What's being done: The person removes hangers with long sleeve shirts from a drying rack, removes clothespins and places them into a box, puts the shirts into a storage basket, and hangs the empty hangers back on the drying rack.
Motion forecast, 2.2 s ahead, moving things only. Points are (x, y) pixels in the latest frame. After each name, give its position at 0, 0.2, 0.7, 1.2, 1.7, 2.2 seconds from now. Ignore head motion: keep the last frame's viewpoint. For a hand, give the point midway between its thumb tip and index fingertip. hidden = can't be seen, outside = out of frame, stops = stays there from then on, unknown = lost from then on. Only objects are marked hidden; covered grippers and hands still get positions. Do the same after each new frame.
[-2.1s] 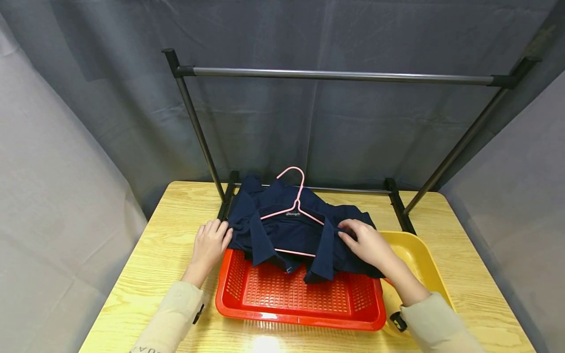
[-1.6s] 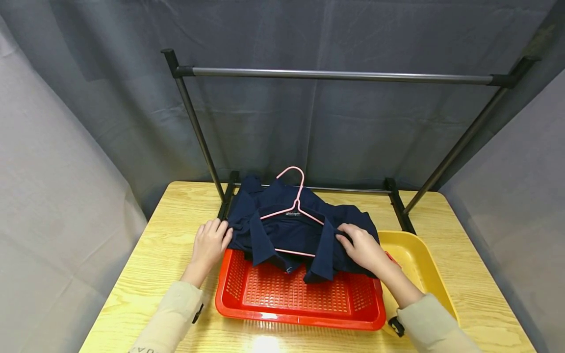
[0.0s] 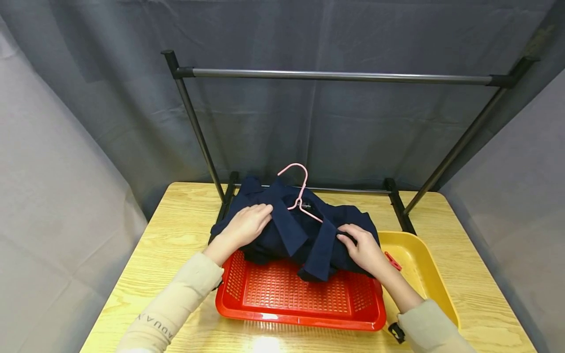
left hand: (280, 214) (285, 215) (291, 216) stops

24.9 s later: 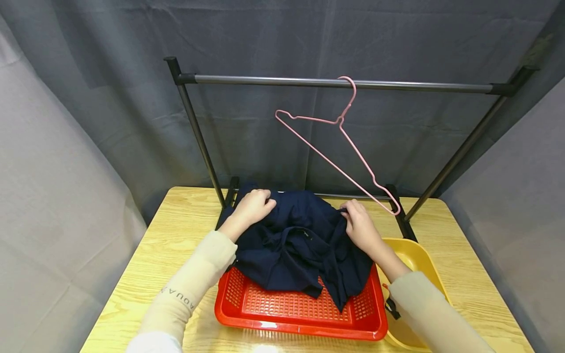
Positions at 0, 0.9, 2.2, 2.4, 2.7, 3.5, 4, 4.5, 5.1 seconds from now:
left hand: (277, 203) (278, 213) (289, 257) (294, 253) (294, 255) (293, 256) (279, 227) (259, 202) (252, 202)
right hand: (349, 210) (350, 225) (335, 262) (331, 263) (327, 266) (328, 266) (333, 249) (334, 219) (328, 208)

